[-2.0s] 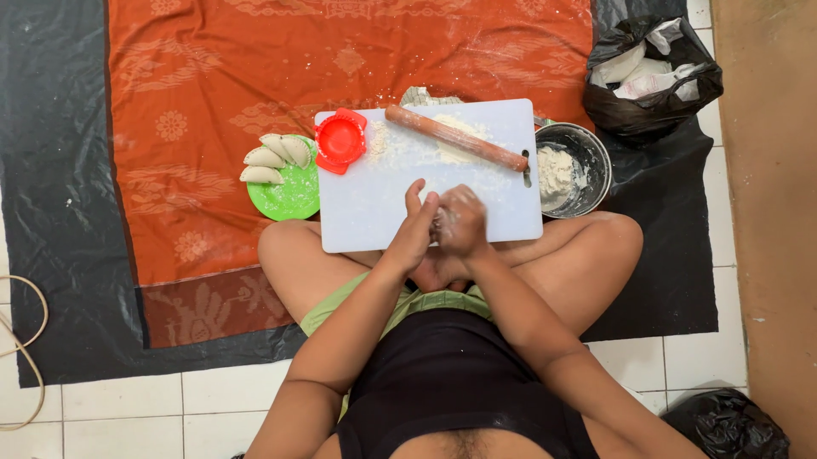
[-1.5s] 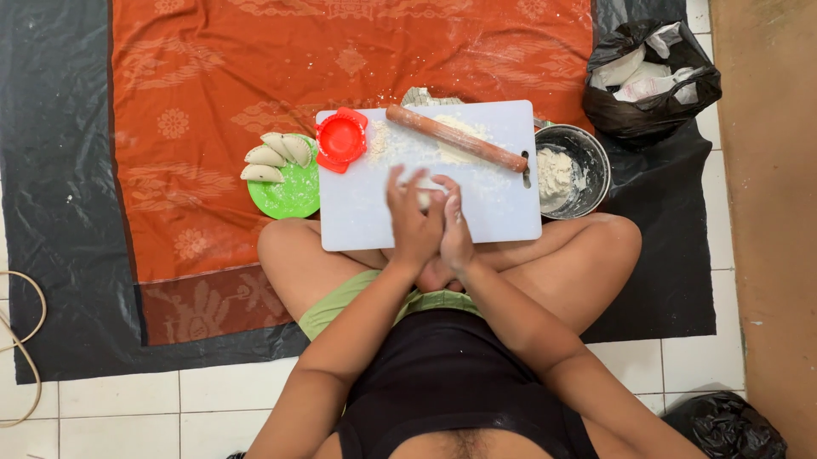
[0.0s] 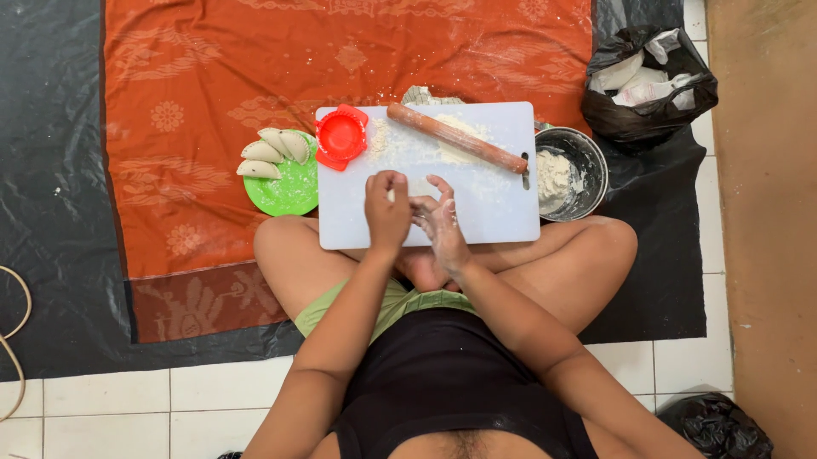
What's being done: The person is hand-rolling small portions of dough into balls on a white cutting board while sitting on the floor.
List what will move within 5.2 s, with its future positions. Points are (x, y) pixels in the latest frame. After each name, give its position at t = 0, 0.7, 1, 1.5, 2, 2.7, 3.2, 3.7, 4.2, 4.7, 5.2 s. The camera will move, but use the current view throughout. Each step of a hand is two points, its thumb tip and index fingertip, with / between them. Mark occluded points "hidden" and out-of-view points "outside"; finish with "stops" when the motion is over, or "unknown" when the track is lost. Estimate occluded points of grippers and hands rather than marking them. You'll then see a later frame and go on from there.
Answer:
small white dough ball: (392, 196) (466, 204) (437, 199) (408, 206) (461, 205) (404, 208) (459, 208) (386, 197) (420, 211) (445, 206) (397, 212)
left hand: (400, 178)/(404, 181) (416, 187)/(428, 186) (443, 197)/(442, 178) (389, 176)/(417, 199) (415, 186)/(430, 186) (396, 176)/(409, 202) (402, 185)/(419, 189) (398, 179)/(399, 185) (401, 180)/(412, 182) (439, 202)/(438, 189) (396, 178)/(406, 212)
right hand: (456, 199)/(432, 176) (449, 186)/(456, 200) (464, 188)/(445, 172) (431, 238)/(418, 198) (433, 191)/(449, 209) (435, 240)/(420, 201) (436, 190)/(448, 210) (444, 205)/(415, 179) (421, 217)/(416, 191) (467, 177)/(458, 177) (435, 208)/(417, 203)

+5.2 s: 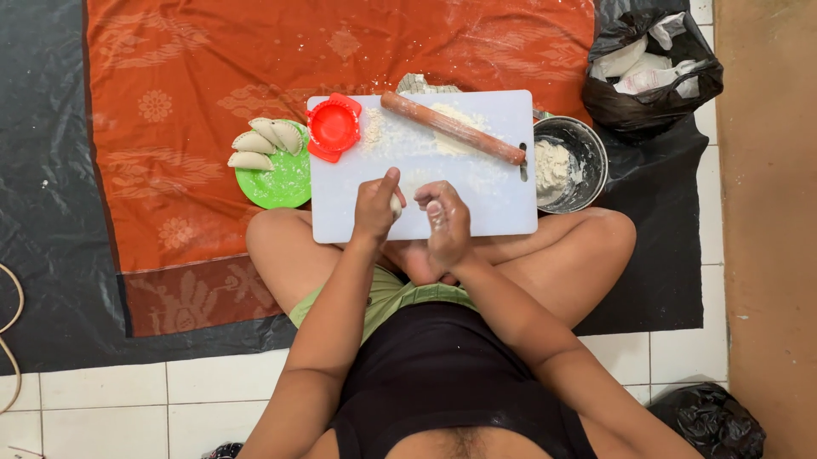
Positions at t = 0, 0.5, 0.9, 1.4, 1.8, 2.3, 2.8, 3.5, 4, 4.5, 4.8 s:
small white dough ball: (393, 204) (468, 198) (417, 196) (421, 206) (456, 204) (384, 193) (389, 191) (395, 188) (421, 189) (445, 191) (409, 194)
left hand: (392, 169)/(402, 204) (416, 183)/(430, 183) (424, 188)/(420, 166) (399, 169)/(406, 163) (419, 188)/(424, 177) (402, 167)/(399, 187) (400, 158)/(423, 165) (404, 164)/(415, 171) (422, 169)/(417, 158) (451, 195)/(444, 173) (422, 175)/(422, 183)
right hand: (432, 201)/(413, 196) (465, 174)/(456, 210) (455, 182)/(430, 168) (426, 220)/(412, 188) (450, 180)/(443, 207) (451, 179)/(425, 169) (445, 193)/(431, 195) (472, 189)/(438, 158) (439, 175)/(430, 191) (456, 176)/(462, 169) (477, 187)/(446, 160)

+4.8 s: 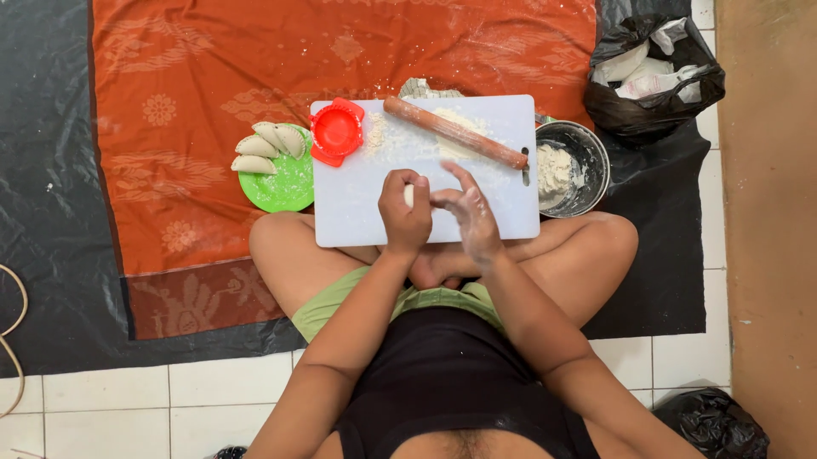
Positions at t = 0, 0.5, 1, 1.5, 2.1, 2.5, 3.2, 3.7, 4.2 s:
small white dough ball: (408, 196) (429, 199) (448, 201) (405, 191) (445, 193) (433, 192) (421, 201) (447, 205) (405, 191)
left hand: (421, 177)/(422, 185) (425, 171)/(422, 169) (458, 205)/(448, 181) (421, 175)/(428, 177) (413, 188)/(419, 174) (441, 195)/(432, 173) (404, 163)/(416, 164) (417, 189)/(425, 181) (429, 182)/(421, 182)
right hand: (477, 189)/(446, 162) (439, 198)/(429, 201) (478, 170)/(448, 175) (467, 202)/(445, 178) (422, 187)/(434, 195) (459, 174)/(437, 165) (425, 219)/(412, 187) (459, 181)/(451, 184) (480, 187)/(450, 170)

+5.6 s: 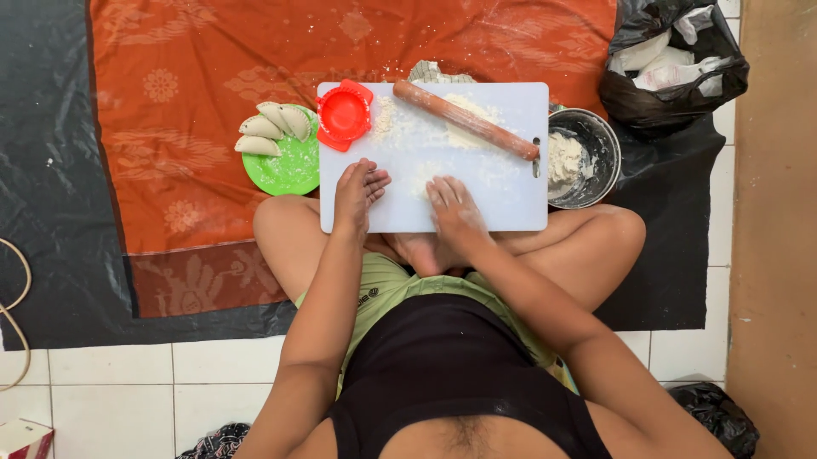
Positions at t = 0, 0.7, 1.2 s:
left hand: (363, 159)/(373, 167) (368, 172)/(374, 175) (372, 182)/(382, 183)
right hand: (432, 214)/(430, 183) (438, 202)/(432, 186) (441, 192)/(437, 181)

